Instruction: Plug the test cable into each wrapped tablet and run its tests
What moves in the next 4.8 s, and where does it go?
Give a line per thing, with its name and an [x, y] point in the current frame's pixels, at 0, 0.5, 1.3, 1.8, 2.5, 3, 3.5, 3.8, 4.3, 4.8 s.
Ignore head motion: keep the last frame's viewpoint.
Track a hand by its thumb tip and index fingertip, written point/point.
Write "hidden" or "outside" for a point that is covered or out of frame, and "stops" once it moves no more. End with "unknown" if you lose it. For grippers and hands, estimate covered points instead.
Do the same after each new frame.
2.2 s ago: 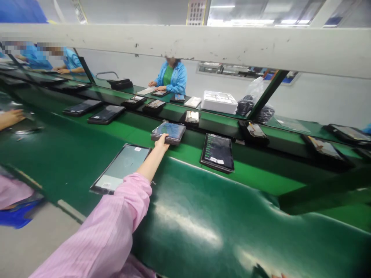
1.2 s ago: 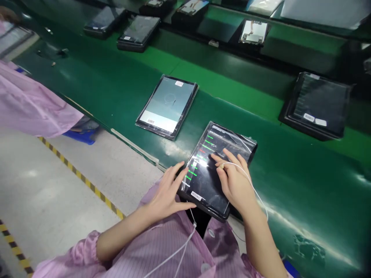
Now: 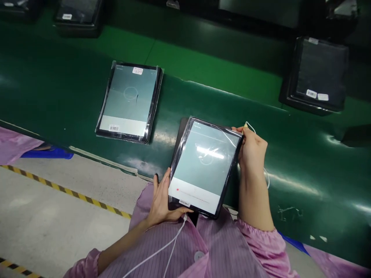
white test cable with yellow plug: [267, 176] [265, 181] [253, 178] [259, 189] [259, 179] [259, 177] [250, 187] [250, 187] [260, 174] [261, 173]
left hand: [193, 208]/[166, 174] [181, 191]/[171, 158] [175, 177]/[175, 154] [173, 172]/[176, 153] [176, 176]/[175, 154] [181, 189]/[174, 153] [178, 168]/[176, 152] [179, 151]/[178, 140] [178, 145]/[178, 141] [178, 156]/[179, 138]
right hand: [244, 126]/[237, 132] [251, 150]/[251, 140] [188, 243]/[169, 232] [235, 236]/[228, 237] [211, 229]/[209, 232] [217, 228]/[208, 221] [245, 141]/[240, 140] [208, 230]/[193, 223] [210, 239]/[204, 244] [225, 233]/[216, 227]

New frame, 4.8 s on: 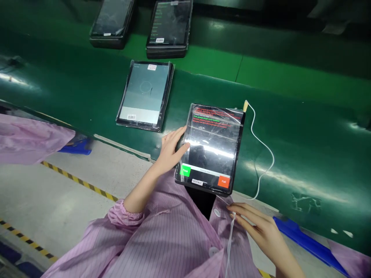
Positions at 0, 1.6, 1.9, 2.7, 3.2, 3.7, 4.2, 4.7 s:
film-wrapped black tablet with one barcode: [210, 148] [211, 148] [209, 152] [209, 150] [208, 150] [210, 146] [212, 149] [218, 153]
white test cable with yellow plug: [273, 161] [274, 159] [269, 172] [266, 162] [265, 162] [264, 162] [263, 161] [247, 153]
left hand: [189, 142]/[189, 127] [195, 164]/[187, 129] [192, 165]/[186, 135] [195, 156]/[187, 130] [189, 149]/[188, 131] [188, 167]/[186, 129] [195, 191]/[181, 141] [191, 184]/[182, 140]
right hand: [235, 215]/[226, 211] [226, 229]/[208, 222] [264, 129]/[252, 132] [238, 106]/[239, 113] [239, 106]/[241, 113] [235, 106]/[243, 112] [234, 106]/[236, 110] [240, 92]/[247, 96]

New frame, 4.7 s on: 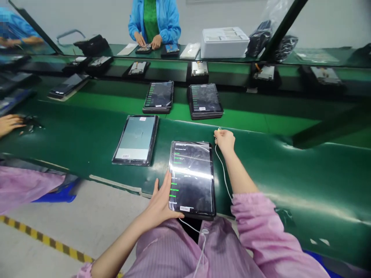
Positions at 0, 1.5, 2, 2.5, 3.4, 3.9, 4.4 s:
film-wrapped black tablet with one barcode: [192, 178] [192, 152] [234, 105] [243, 111] stops
film-wrapped black tablet with sticker and barcode: [205, 100] [271, 138] [240, 156] [217, 170] [200, 172] stops
white test cable with yellow plug: [224, 176] [236, 182] [236, 182] [236, 182] [243, 195] stops
left hand: [182, 215]/[168, 172] [177, 159]/[178, 160] [222, 107]/[220, 109] [188, 165]/[189, 163] [184, 179]/[180, 159] [194, 212]/[177, 179] [195, 213]/[177, 179]
right hand: [208, 131]/[213, 133] [278, 146]/[279, 152] unknown

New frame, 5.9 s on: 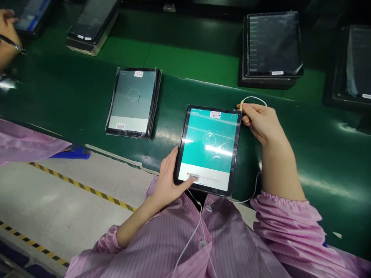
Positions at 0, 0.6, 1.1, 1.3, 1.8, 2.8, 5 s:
film-wrapped black tablet with sticker and barcode: [209, 150] [209, 149] [207, 148] [207, 148] [205, 148] [208, 161] [369, 41]
film-wrapped black tablet with two barcodes: [94, 23] [94, 23] [94, 23] [94, 23] [94, 23] [94, 23] outside
white test cable with yellow plug: [257, 179] [257, 182] [258, 182] [258, 181] [258, 179] [252, 172] hidden
left hand: [194, 177]/[178, 147] [192, 164]/[182, 143] [183, 167]/[182, 143] [186, 174]/[182, 142] [187, 176]/[183, 143] [199, 190]/[181, 142] [148, 15]/[146, 22]
right hand: [239, 103]/[237, 111] [246, 109]/[240, 108] [246, 110]/[242, 109] [245, 109]/[241, 108] [249, 114]/[247, 111] [227, 105]/[238, 112] unknown

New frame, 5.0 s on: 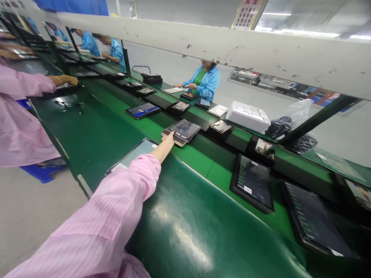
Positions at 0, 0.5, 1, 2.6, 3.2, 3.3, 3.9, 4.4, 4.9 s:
film-wrapped black tablet with two barcodes: [183, 131] [182, 158] [182, 197] [167, 235] [169, 237] [169, 239] [169, 238] [160, 237] [161, 252]
white test cable with yellow plug: hidden hidden [218, 267] hidden [211, 270] [212, 272] [209, 276] [209, 273] [213, 269]

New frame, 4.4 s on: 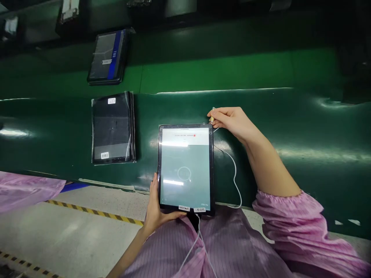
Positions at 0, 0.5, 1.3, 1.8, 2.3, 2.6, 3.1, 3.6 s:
film-wrapped black tablet with two barcodes: [185, 168] [192, 172] [190, 168] [188, 169] [187, 169] [188, 170] [185, 169] [184, 169]
white test cable with yellow plug: [235, 170] [238, 166] [232, 186] [232, 186] [236, 173] [234, 174] [241, 173] [243, 165]
left hand: [184, 210]/[153, 177] [182, 213]/[153, 185] [170, 181]/[160, 157] [165, 180]/[160, 154] [171, 196]/[159, 160] [176, 209]/[158, 166] [177, 197]/[158, 165] [161, 171]/[161, 152]
right hand: [205, 113]/[207, 118] [212, 116]/[213, 125] [206, 141]/[219, 119] [214, 197]/[203, 186] [224, 182]/[219, 172] [227, 148]/[228, 142] [212, 123]/[211, 126] [188, 236]/[179, 236]

